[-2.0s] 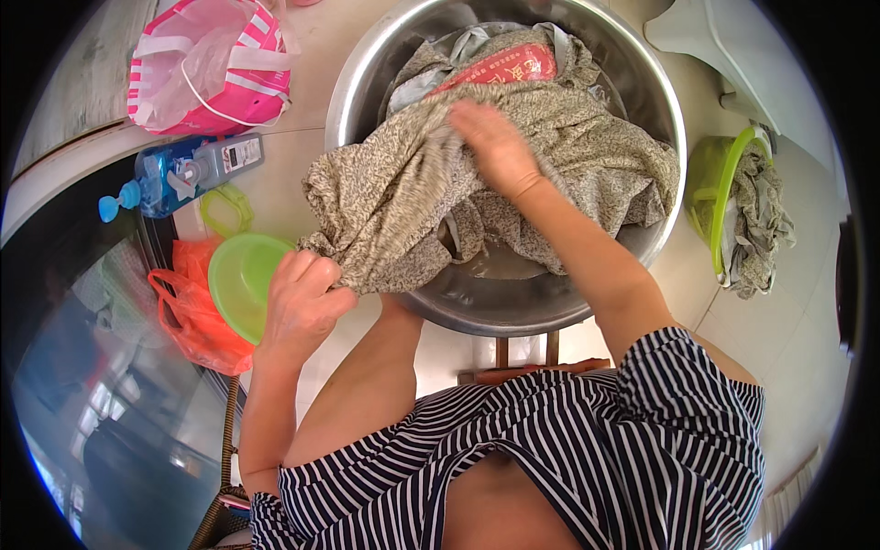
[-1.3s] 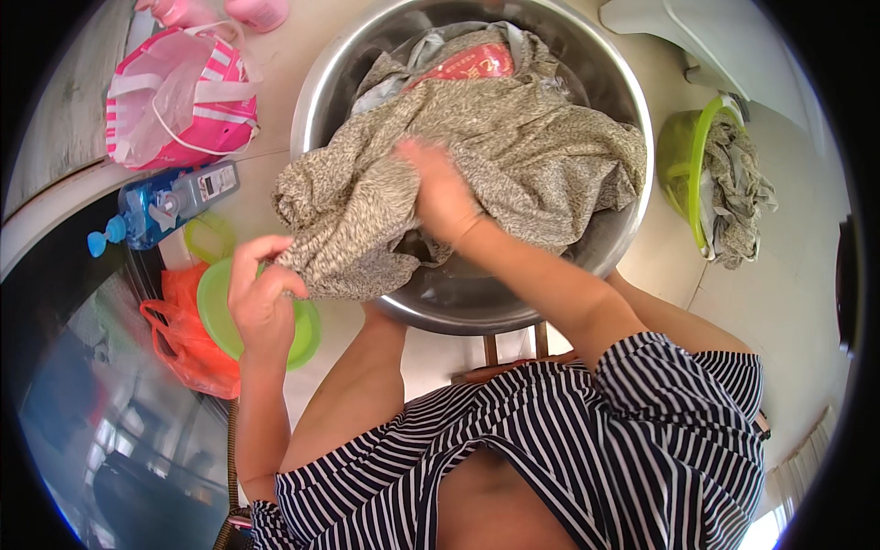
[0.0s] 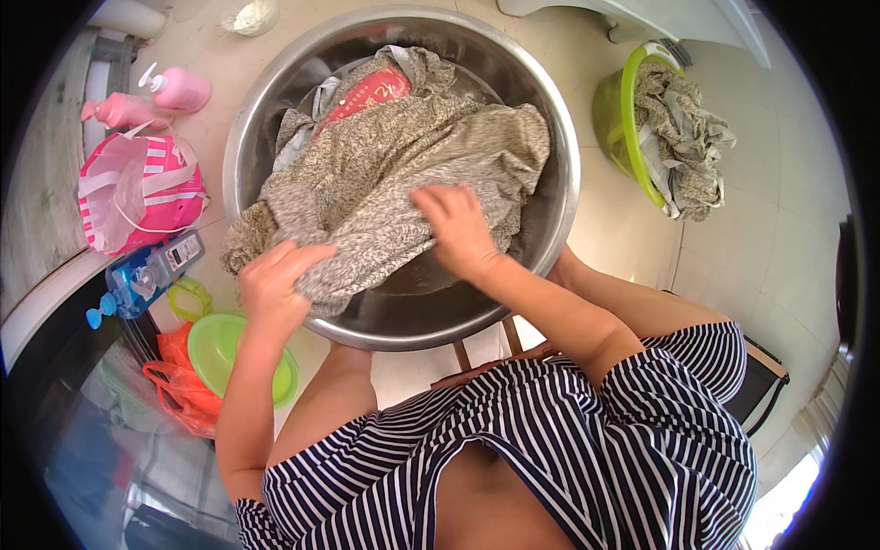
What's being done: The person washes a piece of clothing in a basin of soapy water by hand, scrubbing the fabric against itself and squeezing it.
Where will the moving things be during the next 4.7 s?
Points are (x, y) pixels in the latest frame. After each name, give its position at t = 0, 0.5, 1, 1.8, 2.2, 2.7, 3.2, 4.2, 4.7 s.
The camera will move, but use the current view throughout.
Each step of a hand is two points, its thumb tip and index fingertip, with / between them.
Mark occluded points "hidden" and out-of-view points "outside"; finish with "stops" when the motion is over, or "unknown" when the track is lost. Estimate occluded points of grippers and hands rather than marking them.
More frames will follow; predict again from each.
grey-beige speckled garment: (392, 192) (311, 232) (277, 224) (344, 219) (329, 213) (330, 225) (329, 226) (326, 218) (335, 215)
left hand: (309, 266)/(324, 246) (150, 358)/(142, 353) (82, 384)/(72, 369) (220, 370)/(216, 377) (225, 368)/(222, 377) (230, 371)/(227, 383) (230, 374)/(225, 384) (234, 399)/(238, 404) (198, 356)/(197, 375)
right hand: (439, 232)/(413, 195) (481, 172)/(477, 152) outside (504, 193)/(493, 189) (304, 30)/(303, 23) (278, 18)/(274, 19) (241, 25)/(257, 14) (295, 202)/(271, 197) (345, 238)/(329, 220)

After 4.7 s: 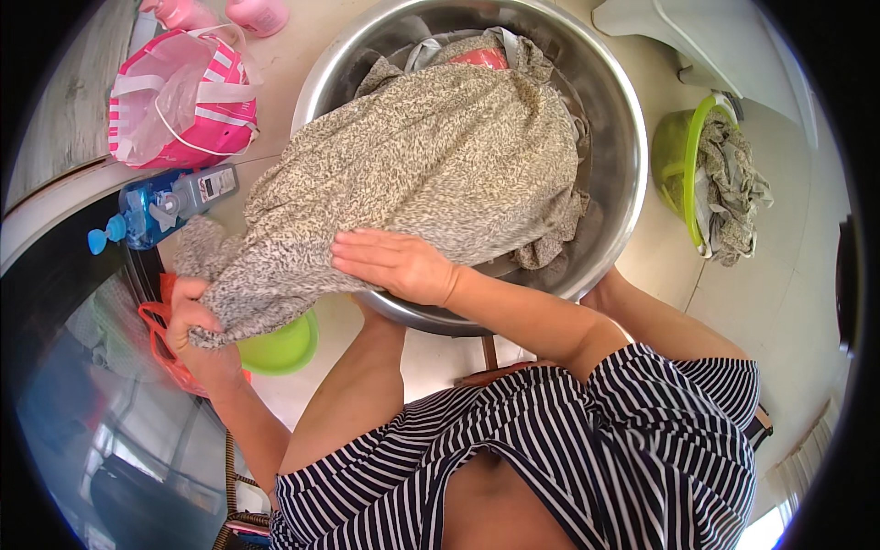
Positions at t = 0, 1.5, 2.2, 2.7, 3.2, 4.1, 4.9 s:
grey-beige speckled garment: (413, 179) (413, 176) (412, 172) (448, 149) (446, 161) (370, 162) (359, 207)
left hand: (218, 308)/(212, 330) (196, 337)/(194, 364) (178, 291)/(183, 304) (333, 206)/(342, 165) (322, 209)/(332, 173) (150, 196)/(158, 166) (114, 365)/(61, 351)
right hand: (407, 206)/(393, 184) (348, 189)/(338, 148) (445, 186)/(445, 174) (467, 191)/(464, 161) (514, 188)/(512, 159) (498, 151)/(517, 157) (711, 79)/(716, 83)

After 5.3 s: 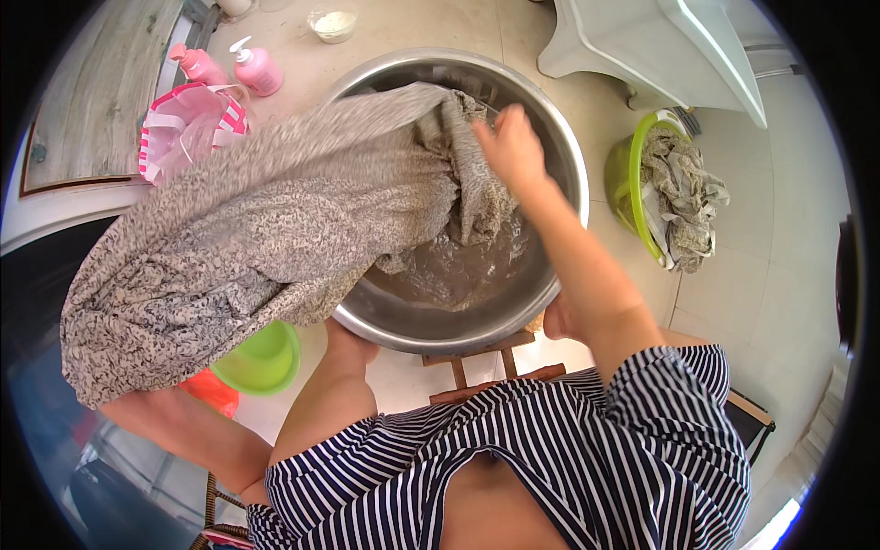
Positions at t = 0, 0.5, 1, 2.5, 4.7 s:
grey-beige speckled garment: (303, 220) (296, 230) (305, 221) (323, 273) (335, 226)
left hand: (128, 327)/(82, 311) (116, 329)/(91, 319) (97, 358)/(96, 340) (123, 390)/(121, 377) (127, 332)/(103, 328)
right hand: (477, 125)/(504, 119) (562, 153)/(550, 144) (613, 124)/(587, 98) (334, 32)/(336, 29) (371, 222)/(362, 205)

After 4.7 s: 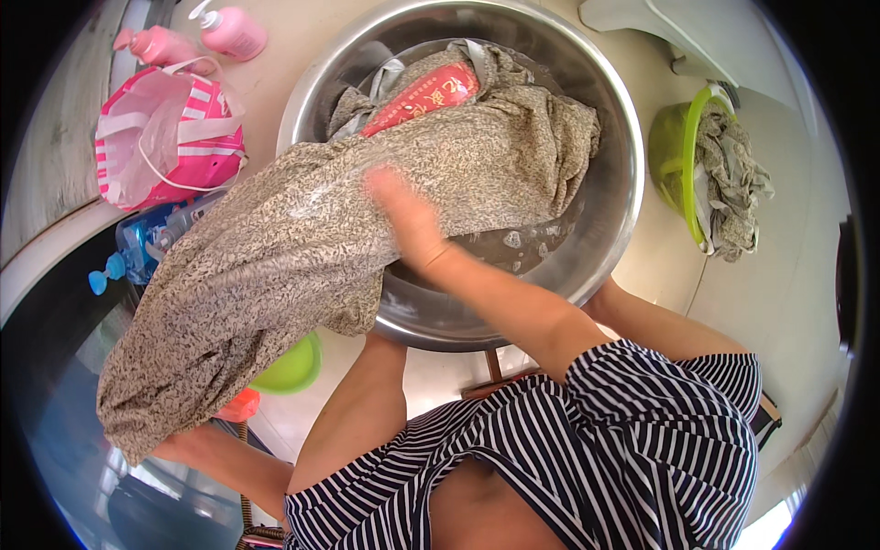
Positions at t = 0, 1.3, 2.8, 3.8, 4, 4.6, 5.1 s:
grey-beige speckled garment: (344, 220) (419, 188) (401, 181) (384, 186) (375, 208) (386, 206) (410, 207)
left hand: (128, 396)/(103, 387) (372, 323)/(383, 299) (232, 210)/(222, 229) (186, 300)/(192, 308) (190, 305)/(197, 314) (194, 277)/(199, 283) (398, 147)/(402, 122)
right hand: (386, 201)/(373, 181) (528, 118)/(520, 102) (375, 249)/(351, 234) (338, 167)/(324, 148) (404, 110)/(384, 98) (460, 133)/(442, 107) (512, 134)/(498, 104)

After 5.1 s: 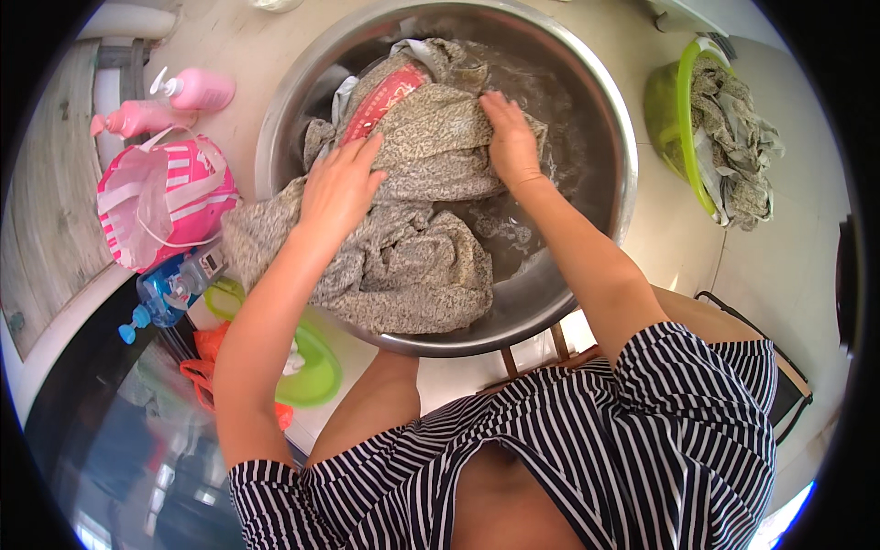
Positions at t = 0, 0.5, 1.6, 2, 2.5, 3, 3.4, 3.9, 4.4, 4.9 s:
grey-beige speckled garment: (399, 220) (375, 246) (357, 249) (362, 243) (366, 234) (361, 232) (383, 236) (380, 238) (378, 238) (380, 255)
left hand: (374, 167)/(374, 141) (401, 233)/(421, 251) (249, 285)/(263, 258) (279, 300)/(301, 276) (257, 288)/(280, 270) (224, 284)/(253, 264) (348, 328)/(331, 349) (267, 293)/(283, 293) (323, 342)/(335, 335) (310, 332)/(316, 317)
right hand: (495, 128)/(474, 100) (444, 142)/(424, 121) (411, 155)/(385, 146) (350, 172)/(315, 165) (370, 163)/(351, 151) (434, 128)/(431, 130) (370, 174)/(351, 145) (372, 205)/(369, 180) (374, 301)/(358, 283) (414, 226)/(401, 190)

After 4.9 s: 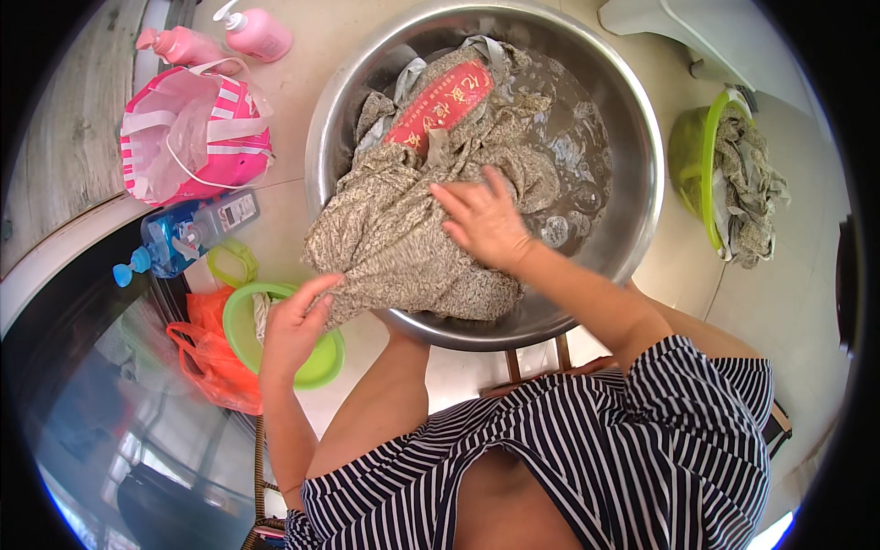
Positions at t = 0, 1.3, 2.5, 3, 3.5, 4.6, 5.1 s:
grey-beige speckled garment: (419, 234) (413, 209) (458, 233) (498, 277) (467, 285) (542, 356) (573, 308)
left hand: (330, 303)/(340, 288) (227, 273)/(230, 260) (382, 180)/(387, 102) (520, 216)/(537, 186) (601, 277)/(607, 171) (641, 283)/(645, 234) (652, 358)/(635, 325)
right hand: (455, 213)/(449, 174) (439, 147)/(425, 107) (568, 163)/(541, 148) (634, 244)/(592, 239) (623, 236)/(615, 212) (655, 198)/(634, 171) (617, 213)/(601, 191)

